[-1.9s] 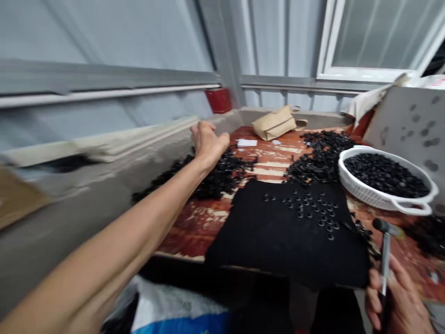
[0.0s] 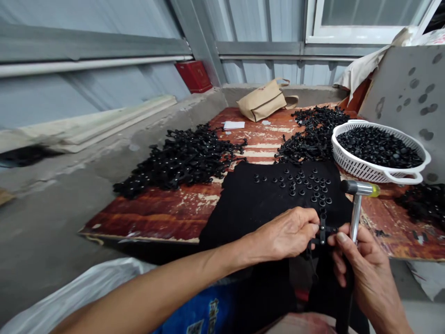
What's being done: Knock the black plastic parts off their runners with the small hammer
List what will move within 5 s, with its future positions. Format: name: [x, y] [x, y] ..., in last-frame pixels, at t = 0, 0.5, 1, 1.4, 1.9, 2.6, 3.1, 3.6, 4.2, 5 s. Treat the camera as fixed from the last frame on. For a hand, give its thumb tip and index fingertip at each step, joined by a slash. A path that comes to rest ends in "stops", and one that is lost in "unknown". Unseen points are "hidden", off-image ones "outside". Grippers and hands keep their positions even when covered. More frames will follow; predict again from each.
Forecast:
small hammer with yellow and black tips: [354, 230] [384, 247] [380, 251] [378, 250] [376, 250] [376, 250] [372, 248] [371, 248] [372, 233] [350, 220]
black plastic cross-linked runner piece: [322, 235] [310, 223] [311, 223] [311, 224] [311, 224] [310, 223] [310, 224] [310, 223] [311, 224] [308, 222]
left hand: [317, 228]/[316, 241] [310, 207]/[307, 219] [312, 207]/[310, 218] [312, 207]/[310, 218] [310, 208]/[309, 218] [310, 207]/[309, 217] [311, 208]/[310, 218] [311, 208]/[309, 218] [310, 209]/[308, 219] [307, 211]/[305, 217]
right hand: [340, 233]/[341, 232] [370, 255]/[367, 245] [365, 258]/[362, 249] [364, 260]/[361, 250] [365, 259]/[360, 250] [362, 259]/[359, 249] [365, 260]/[357, 247] [363, 258]/[357, 246] [374, 257]/[375, 222] [374, 253]/[360, 220]

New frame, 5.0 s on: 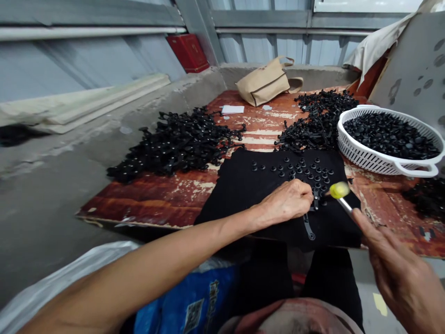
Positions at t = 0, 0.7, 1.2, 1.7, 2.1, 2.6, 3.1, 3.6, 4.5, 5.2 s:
small hammer with yellow and black tips: [353, 214] [355, 215] [378, 219] [377, 224] [375, 229] [376, 234] [371, 234] [370, 234] [356, 202] [375, 209]
left hand: [306, 203]/[304, 209] [305, 202]/[302, 207] [307, 203]/[303, 208] [307, 203]/[303, 210] [312, 199]/[304, 207] [316, 197]/[307, 205] [317, 197]/[309, 207] stops
right hand: [376, 251]/[365, 216] [375, 251]/[362, 216] [386, 249]/[377, 212] [380, 253]/[375, 219] [378, 256]/[379, 222] [380, 259]/[382, 228] [374, 260]/[373, 228] [374, 260]/[372, 228] [371, 232]/[360, 201] [377, 236]/[372, 201]

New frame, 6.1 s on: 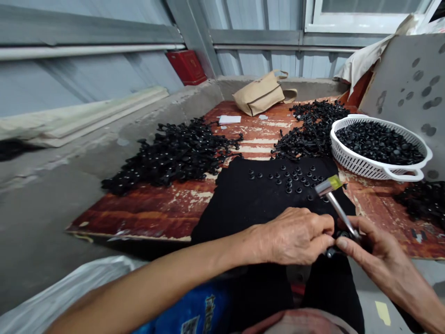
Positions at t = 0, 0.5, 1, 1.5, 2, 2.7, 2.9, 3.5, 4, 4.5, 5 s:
small hammer with yellow and black tips: [344, 219] [349, 226] [342, 223] [335, 223] [362, 230] [362, 229] [362, 229] [362, 229] [353, 225] stops
black plastic cross-linked runner piece: [333, 247] [324, 235] [317, 229] [312, 224] [310, 224] [309, 219] [308, 219] stops
left hand: [326, 239]/[327, 245] [319, 222]/[314, 232] [315, 213]/[314, 216] [313, 203]/[312, 211] [311, 205]/[297, 211] [313, 205]/[304, 209] [313, 206]/[305, 209] [310, 206]/[304, 210] [307, 204]/[301, 211] stops
right hand: [339, 239]/[335, 231] [337, 237]/[339, 243] [331, 234]/[331, 240] [326, 232]/[324, 241] [354, 239]/[348, 243] [353, 239]/[349, 243] [353, 241]/[350, 243] [354, 240]/[350, 244] [355, 239]/[351, 219] stops

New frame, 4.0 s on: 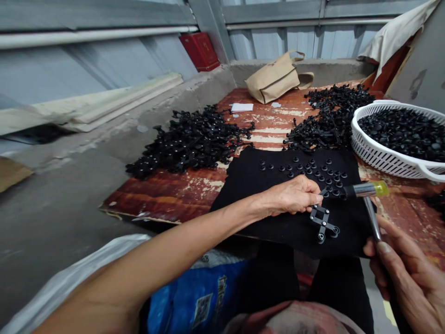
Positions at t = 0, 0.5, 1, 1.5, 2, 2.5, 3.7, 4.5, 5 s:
small hammer with yellow and black tips: [375, 228] [376, 229] [375, 228] [359, 209] [375, 202] [356, 209] hidden [368, 206] [385, 223]
black plastic cross-linked runner piece: [320, 216] [319, 216] [320, 216] [319, 217] [317, 215] [316, 216] [316, 214] [315, 226] [333, 228]
left hand: [323, 201]/[316, 208] [325, 202]/[316, 210] [323, 201]/[315, 209] [320, 201]/[312, 209] [321, 201]/[312, 208] [319, 201]/[310, 207] [320, 200]/[310, 207] [327, 214]/[318, 221] [335, 200]/[324, 210]
right hand: [378, 246]/[372, 221] [377, 244]/[373, 220] [377, 245]/[372, 219] [373, 240]/[360, 204] [386, 234]/[382, 195] [373, 234]/[358, 200] unknown

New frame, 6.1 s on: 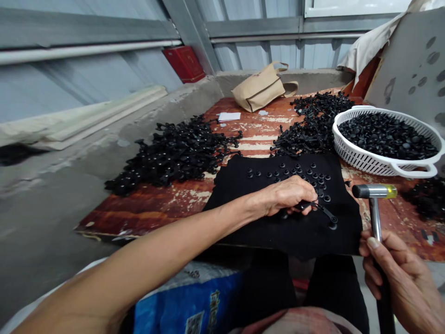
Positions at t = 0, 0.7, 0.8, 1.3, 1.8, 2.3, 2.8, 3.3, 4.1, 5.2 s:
small hammer with yellow and black tips: [376, 231] [373, 229] [372, 230] [352, 207] [347, 201] [347, 202] [358, 206] [356, 230] [355, 242] [359, 222]
black plastic cross-linked runner piece: [309, 206] [310, 206] [309, 207] [308, 207] [313, 210] [307, 206] [303, 202] [297, 215] [295, 221] [299, 224]
left hand: [319, 199]/[313, 210] [320, 200]/[313, 210] [319, 202]/[312, 211] [317, 204]/[311, 212] [311, 201]/[302, 210] [310, 203]/[303, 209] [310, 200]/[303, 208] [308, 211]/[296, 223] [310, 214]/[299, 227] [305, 220]/[293, 231]
right hand: [368, 241]/[361, 239] [365, 238]/[360, 237] [366, 240]/[359, 235] [365, 229]/[351, 197] [366, 226]/[344, 195] [364, 226]/[346, 195] [371, 229]/[357, 196] [371, 253]/[356, 220] [369, 266]/[358, 233] [375, 257]/[368, 223]

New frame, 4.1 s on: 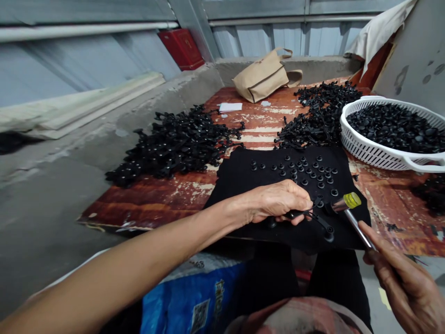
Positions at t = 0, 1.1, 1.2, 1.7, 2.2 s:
small hammer with yellow and black tips: [364, 237] [371, 217] [366, 214] stops
left hand: [320, 208]/[307, 220] [313, 214]/[300, 225] stops
right hand: [377, 261]/[368, 228] [386, 252]/[384, 218] [379, 247]/[367, 213] [388, 249]/[374, 214] [382, 245]/[369, 212]

